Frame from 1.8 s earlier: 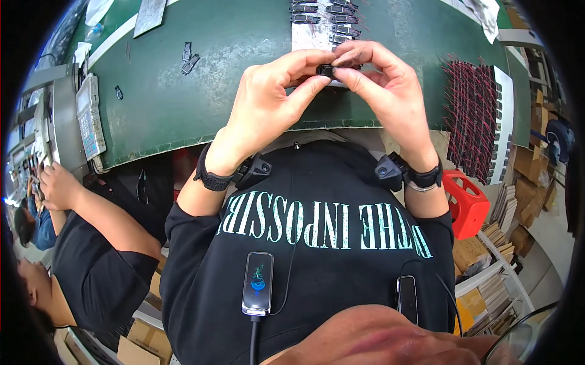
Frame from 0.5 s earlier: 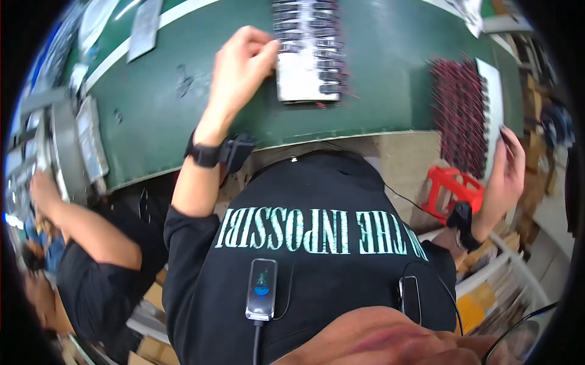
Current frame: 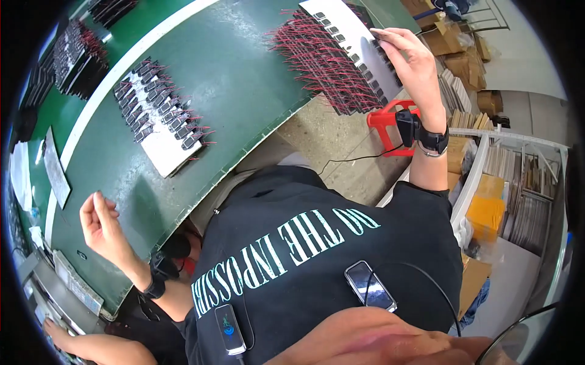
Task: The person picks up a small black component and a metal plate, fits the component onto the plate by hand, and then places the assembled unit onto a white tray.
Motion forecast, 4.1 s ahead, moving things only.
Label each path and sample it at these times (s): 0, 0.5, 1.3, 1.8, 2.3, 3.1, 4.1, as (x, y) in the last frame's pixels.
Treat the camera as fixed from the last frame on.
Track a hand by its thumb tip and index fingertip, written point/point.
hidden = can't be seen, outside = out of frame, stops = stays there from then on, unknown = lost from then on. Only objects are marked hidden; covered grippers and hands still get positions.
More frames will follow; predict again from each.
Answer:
black plastic housing: (106, 216) (106, 216) (110, 170) (157, 134) (167, 138) (180, 143) (175, 154)
small black wired component: (378, 42) (364, 51) (332, 74) (167, 130) (173, 133) (184, 139) (178, 151)
left hand: (97, 195)/(99, 192) (96, 210)/(94, 211) (118, 178)/(105, 174) (165, 144)/(150, 129) (173, 145)/(163, 131) (183, 150)/(174, 133) (173, 158)/(168, 151)
right hand: (387, 46)/(382, 34) (392, 38)/(387, 33) (337, 70)/(326, 56) (178, 131)/(165, 120) (182, 130)/(173, 124) (188, 136)/(181, 126) (188, 150)/(174, 137)

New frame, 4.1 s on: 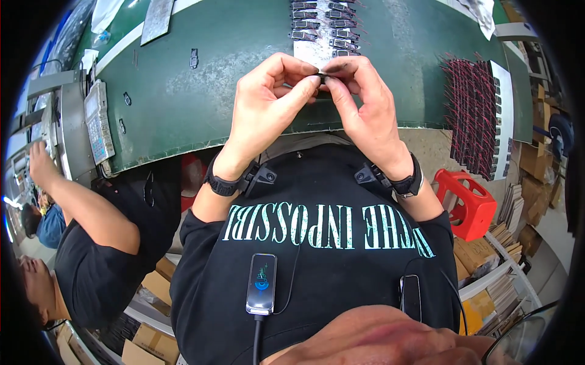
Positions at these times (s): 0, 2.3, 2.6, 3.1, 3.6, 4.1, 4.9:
black plastic housing: (317, 78) (292, 41) stops
black plastic housing: (194, 58) (326, 64) (326, 68) (330, 71) (328, 75) (327, 76) (296, 56)
left hand: (314, 80)/(312, 69) (322, 73)/(323, 52) (322, 74)/(324, 56) (321, 79)/(325, 59) (322, 82)/(327, 64) (320, 83)/(323, 67) (287, 61)/(282, 55)
right hand: (332, 84)/(329, 63) (347, 70)/(345, 57) (341, 71)/(338, 62) (341, 71)/(338, 65) (338, 75)/(336, 71) (335, 75)/(332, 64) (459, 121)/(464, 100)

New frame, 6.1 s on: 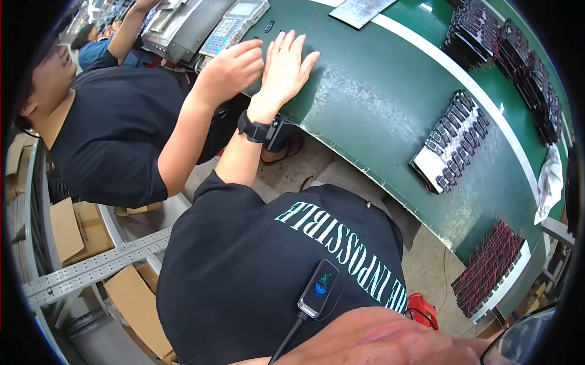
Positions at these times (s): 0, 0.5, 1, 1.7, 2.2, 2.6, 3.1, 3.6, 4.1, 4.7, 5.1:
black plastic housing: (269, 26) (269, 26) (349, 50) (375, 67) (438, 188) (440, 182) (435, 188) (433, 186) (427, 185) (430, 157) (427, 154)
small black wired component: hidden (485, 242) (473, 206) (477, 211) (439, 193) (442, 185) (436, 189) (433, 188) (428, 187) hidden hidden
left hand: (317, 57)/(303, 36) (316, 54)/(292, 28) (343, 84)/(339, 49) (372, 72)/(373, 59) (428, 191)/(440, 181) (426, 184)/(440, 171) (426, 188)/(439, 179) (425, 187)/(435, 180) (421, 181)/(427, 176) (419, 154)/(426, 149) (419, 149)/(427, 144)
right hand: (500, 322)/(503, 320) (484, 245)/(490, 237) (472, 211)/(475, 204) (474, 216)/(479, 209) (440, 201)/(443, 191) (446, 198)/(452, 191) (443, 196)/(446, 189) (433, 192)/(441, 183) (428, 195)/(434, 183) (443, 214)/(446, 204) (440, 219)/(442, 208)

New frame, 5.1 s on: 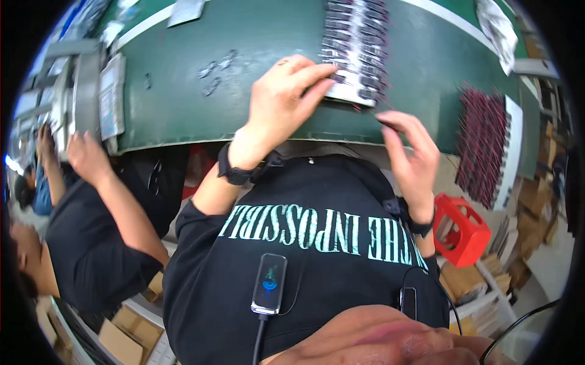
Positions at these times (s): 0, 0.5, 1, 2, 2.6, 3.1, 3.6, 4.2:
black plastic housing: (228, 59) (223, 58) (292, 38) (362, 95) (357, 96) (360, 104) (332, 87) (333, 87)
small black wired component: hidden hidden (508, 191) (368, 96) (362, 97) (363, 105) hidden hidden
left hand: (326, 79)/(330, 69) (220, 61)/(215, 54) (276, 40)/(284, 27) (357, 103)/(368, 85) (353, 102)/(367, 83) (355, 109)/(370, 78) (322, 87)/(319, 58) (308, 36)/(304, 17)
right hand: (394, 133)/(389, 121) (525, 196)/(530, 186) (508, 199)/(511, 191) (375, 104)/(374, 91) (373, 101)/(372, 91) (368, 107)/(365, 94) (395, 105)/(394, 91) (381, 124)/(394, 105)

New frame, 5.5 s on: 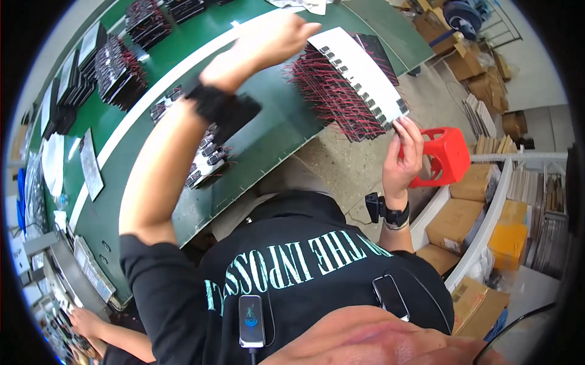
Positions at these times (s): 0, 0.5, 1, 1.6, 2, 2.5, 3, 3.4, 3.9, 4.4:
black plastic housing: (128, 219) (128, 219) (128, 219) (128, 219) (128, 219) (128, 219) (136, 214) (136, 213) (181, 149) (185, 151)
small black wired component: (402, 104) (401, 104) (223, 151) (223, 152) (221, 153) (221, 153) (236, 143) (235, 133) (198, 141) (196, 143)
small black wired component: (405, 110) (403, 110) (223, 162) (217, 162) (213, 167) stops
white rectangular tray: (359, 75) (365, 60) (182, 134) (183, 132) (181, 141) stops
left hand: (314, 30)/(293, 38) (332, 15)/(333, 25) (145, 89)/(153, 92) (155, 94)/(150, 89) (130, 124)/(143, 115) (111, 149)/(114, 127) (134, 226)/(130, 221) (135, 217)/(130, 211) (179, 159)/(174, 144) (191, 159)/(183, 143)
right hand: (398, 135)/(395, 123) (398, 141)/(398, 128) (336, 134)/(326, 124) (221, 91)/(218, 76) (193, 64)/(195, 64) (185, 103)/(178, 90) (237, 146)/(229, 138) (237, 139)/(233, 133) (197, 143)/(192, 140) (198, 144)/(192, 138)

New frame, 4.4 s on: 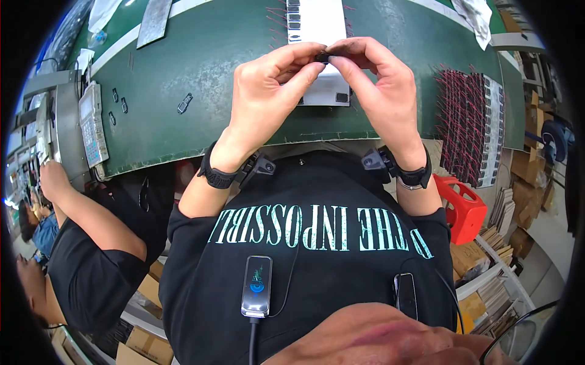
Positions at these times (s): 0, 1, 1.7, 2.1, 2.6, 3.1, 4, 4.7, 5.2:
black plastic housing: (320, 57) (327, 69) outside outside outside hidden hidden hidden hidden
black plastic housing: (185, 103) (185, 103) (185, 103) (186, 101) (189, 98) (297, 74) (316, 73) (318, 72) (313, 65)
small black wired component: (325, 57) (331, 69) hidden hidden hidden hidden hidden hidden hidden
small black wired component: (342, 97) (342, 97) (342, 97) (342, 97) (343, 97) (337, 79) (322, 74) (324, 72) (318, 64)
left hand: (316, 69)/(318, 47) (318, 77)/(323, 62) (239, 83)/(241, 76) (194, 99)/(187, 94) (189, 105)/(178, 99) (287, 80)/(285, 60) (312, 83)/(313, 60) (312, 82)/(315, 61) (310, 76)/(311, 54)
right hand: (342, 63)/(339, 52) (332, 71)/(333, 61) outside (370, 60)/(364, 46) (358, 101)/(356, 90) (349, 83)/(348, 71) (328, 74)/(329, 69) (330, 71)/(326, 66) (329, 65)/(328, 58)

